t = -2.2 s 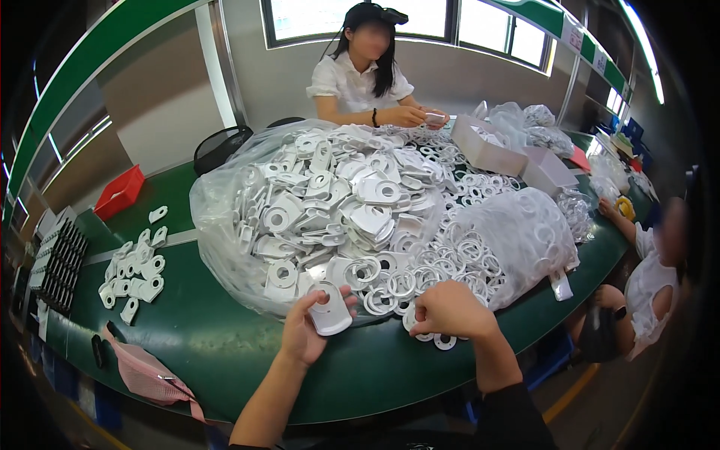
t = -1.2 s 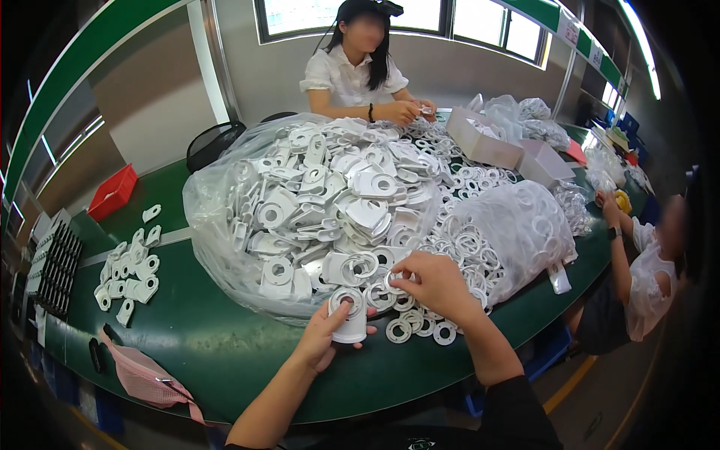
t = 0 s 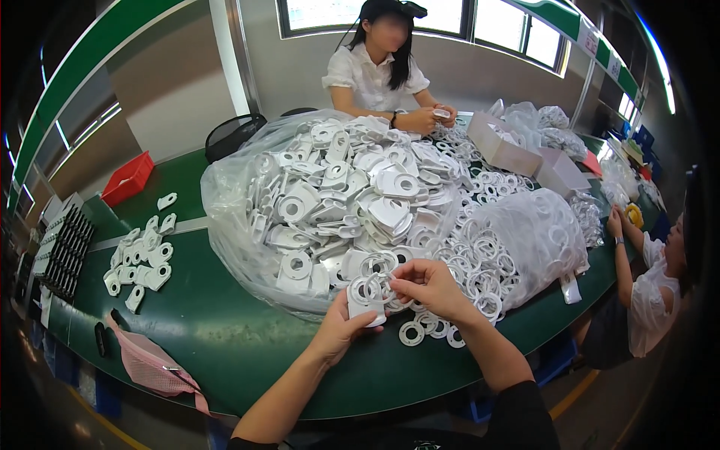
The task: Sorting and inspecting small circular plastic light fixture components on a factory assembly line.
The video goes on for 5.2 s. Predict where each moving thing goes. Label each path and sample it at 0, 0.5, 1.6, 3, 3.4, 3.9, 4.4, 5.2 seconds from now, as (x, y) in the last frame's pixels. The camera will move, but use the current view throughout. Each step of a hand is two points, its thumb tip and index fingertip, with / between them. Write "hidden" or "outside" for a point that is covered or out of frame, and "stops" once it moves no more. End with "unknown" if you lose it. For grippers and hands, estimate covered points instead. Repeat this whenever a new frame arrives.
white plastic plate with round hole: (366, 303) (372, 308) (372, 311) (382, 304) (389, 318) (384, 325) (381, 307) (383, 312)
flat white plastic washer: (364, 291) (372, 297) (372, 299) (376, 301) (382, 315) (368, 321) (369, 298) (374, 301)
thin white plastic ring: (379, 288) (373, 295) (372, 297) (376, 298) (382, 314) (368, 319) (369, 297) (375, 300)
left hand: (377, 314)/(370, 289) (375, 317)/(377, 292) (375, 313)/(378, 291) (372, 309)/(374, 303) (368, 306)/(369, 318) (356, 300)/(361, 313) (375, 320)/(361, 302) (383, 327)/(364, 301)
right hand: (394, 285)/(390, 281) (387, 292)/(389, 290) (386, 300)/(386, 291) (385, 286)/(381, 286) (381, 300)/(379, 299) (375, 312)/(368, 305) (368, 297)/(379, 294) (374, 293)/(369, 287)

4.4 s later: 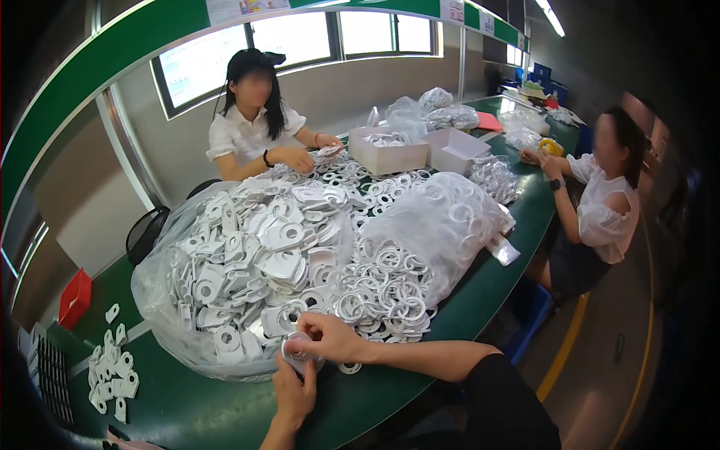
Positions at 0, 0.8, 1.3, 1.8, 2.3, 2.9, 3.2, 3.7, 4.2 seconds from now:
white plastic plate with round hole: (302, 352) (307, 354) (297, 351) (309, 354) (249, 342) (133, 385) stops
white plastic plate with round hole: hidden hidden hidden hidden hidden hidden hidden (212, 290) (282, 345)
flat white plastic washer: (296, 346) (303, 347) (295, 343) (305, 345) (241, 343) hidden hidden hidden hidden
thin white plastic ring: (296, 345) (303, 346) (294, 341) (304, 343) (241, 341) hidden hidden hidden hidden
left hand: (311, 363)/(293, 352) (322, 366)/(296, 350) (302, 363)/(294, 335) (318, 362)/(301, 335) (231, 348)/(239, 339) (229, 315)/(215, 295) (267, 316)/(262, 304) (205, 306)/(182, 279) (271, 352)/(268, 328)
right hand: (292, 346)/(303, 339) (297, 341)/(293, 337) (303, 349)/(289, 330) (301, 351)/(293, 336) (297, 344)/(286, 335) (320, 367)/(310, 358) (343, 363)/(331, 353) (309, 352)/(310, 345) (301, 342)/(291, 334)

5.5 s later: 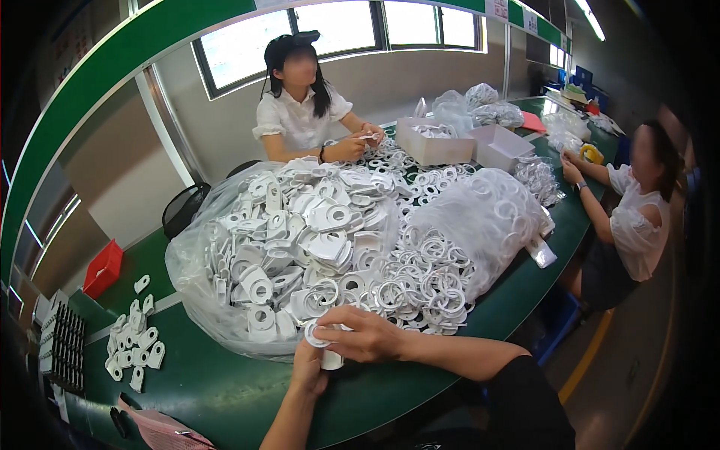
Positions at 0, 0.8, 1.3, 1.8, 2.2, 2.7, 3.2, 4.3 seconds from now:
white plastic plate with round hole: (324, 343) (328, 333) (330, 331) (329, 328) (330, 329) (328, 333) (328, 338) (350, 355)
flat white plastic washer: (318, 333) (324, 323) (323, 322) (328, 318) (329, 319) (327, 323) (328, 326) (351, 344)
thin white plastic ring: hidden (394, 268) (405, 231) (326, 316) (329, 317) (327, 322) (328, 325) (351, 343)
left hand: (312, 328)/(329, 325) (317, 330)/(322, 319) (323, 330)/(327, 317) (336, 338)/(330, 315) (334, 334)/(332, 315) (324, 332)/(328, 321) (331, 336)/(328, 321) (335, 338)/(341, 341)
right hand: (334, 346)/(322, 331) (399, 262)/(398, 257) (411, 231)/(410, 226) (357, 331)/(337, 324) (358, 334)/(341, 328) (349, 338)/(339, 334) (338, 327)/(329, 319) (341, 335)/(341, 329)

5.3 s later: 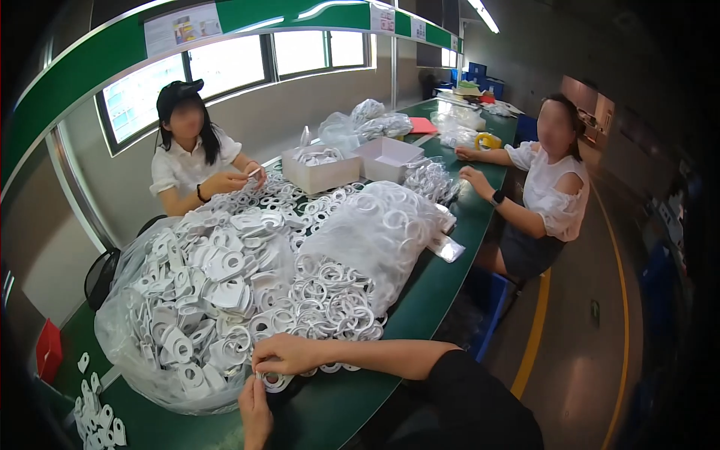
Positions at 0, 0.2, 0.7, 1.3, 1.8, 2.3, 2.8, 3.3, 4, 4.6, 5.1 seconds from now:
white plastic plate with round hole: (276, 378) (282, 385) (245, 368) (243, 373) (176, 384) (116, 387) stops
white plastic plate with round hole: hidden hidden hidden hidden hidden hidden (214, 367) (252, 374) (254, 372) stops
flat white plastic washer: (272, 379) (275, 384) (241, 359) (242, 362) hidden hidden hidden hidden hidden hidden hidden
thin white plastic ring: (272, 378) (275, 383) (241, 358) (243, 361) hidden hidden hidden hidden hidden hidden hidden
flat white plastic washer: hidden hidden hidden hidden (306, 368) (309, 367) (271, 349) (242, 366) (244, 364) (248, 362) (252, 365)
thin white plastic ring: hidden hidden hidden hidden hidden hidden hidden hidden (279, 299) (248, 361) (253, 362)
left hand: (258, 380)/(269, 385) (258, 380)/(267, 391) (259, 380)/(238, 366) (256, 386)/(237, 370) (104, 391)/(105, 391) (249, 367)/(227, 340) (229, 370)/(217, 363) (244, 369)/(248, 361) (256, 371)/(249, 358) (266, 381)/(252, 357) (260, 373)/(256, 359)
right hand: (263, 373)/(261, 370) (264, 375)/(268, 370) (247, 357)/(252, 357) (258, 362)/(251, 353) (307, 367)/(298, 359) (318, 372)/(311, 363) (277, 355)/(272, 347) (270, 346)/(262, 340) (285, 296)/(284, 287) (276, 363)/(260, 364) (281, 367)/(264, 370)

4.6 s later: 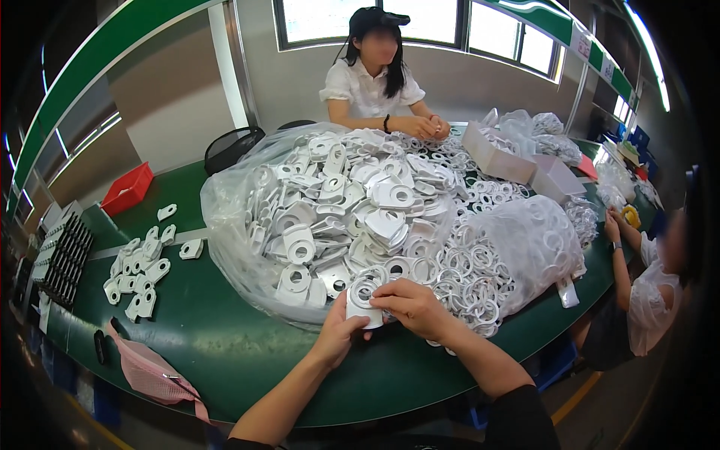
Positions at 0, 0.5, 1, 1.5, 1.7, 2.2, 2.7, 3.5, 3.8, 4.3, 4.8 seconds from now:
white plastic plate with round hole: (363, 305) (366, 309) (382, 322) (382, 334) (383, 331) (396, 319) (393, 327) (393, 311) (387, 313) (208, 259) (148, 306)
flat white plastic washer: (364, 294) (366, 298) (378, 311) (376, 322) (374, 320) (369, 312) (371, 321) (367, 301) (366, 303) (197, 263) hidden
thin white plastic ring: (364, 292) (366, 296) (378, 310) (375, 321) (373, 319) (368, 311) (370, 320) (366, 299) (366, 301) (197, 262) hidden
left hand: (367, 319)/(365, 290) (365, 309)/(367, 294) (373, 323)/(376, 301) (365, 314)/(366, 317) (361, 310)/(362, 316) (346, 302)/(357, 309) (356, 308)/(352, 322) (370, 317)/(361, 300) (366, 322)/(361, 304) (216, 267)/(205, 261) (314, 292)/(299, 268)
right hand: (389, 308)/(376, 301) (390, 314)/(375, 309) (383, 300)/(378, 293) (377, 313)/(377, 306) (374, 307)/(374, 301) (373, 298)/(367, 297) (369, 309)/(368, 305) (371, 291)/(374, 295) (363, 315)/(376, 295) (411, 279)/(408, 268) (409, 335)/(427, 326)

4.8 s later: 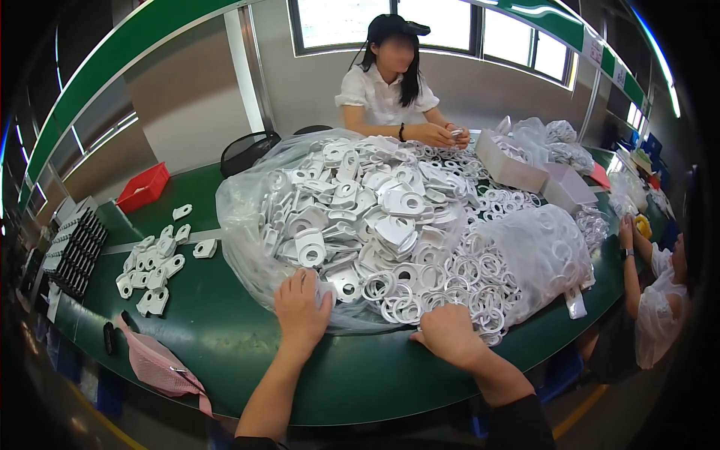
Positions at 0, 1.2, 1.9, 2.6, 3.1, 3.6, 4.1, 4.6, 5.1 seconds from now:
white plastic plate with round hole: hidden (344, 302) (352, 305) (358, 302) (376, 316) (380, 329) (373, 333) (371, 330) (362, 321)
flat white plastic washer: (421, 328) (340, 291) (350, 295) (356, 292) (381, 304) (387, 319) (379, 324) (378, 322) (361, 308)
thin white plastic ring: hidden (389, 289) (426, 252) (418, 262) (388, 302) (388, 319) (380, 323) (379, 321) (362, 307)
left hand: (322, 295)/(308, 270) (339, 291)/(349, 285) (357, 303)/(359, 292) (362, 317)/(361, 287) (377, 331)/(383, 301) (379, 340)/(392, 312) (374, 332)/(383, 312) (368, 321)/(373, 314) (351, 306)/(358, 301)
right hand: (414, 340)/(432, 332) (395, 300)/(390, 287) (429, 264)/(429, 253) (421, 273)/(418, 263) (398, 297)/(394, 284) (389, 314)/(384, 308) (376, 322)/(375, 314) (377, 312)/(373, 309) (373, 300)/(371, 294)

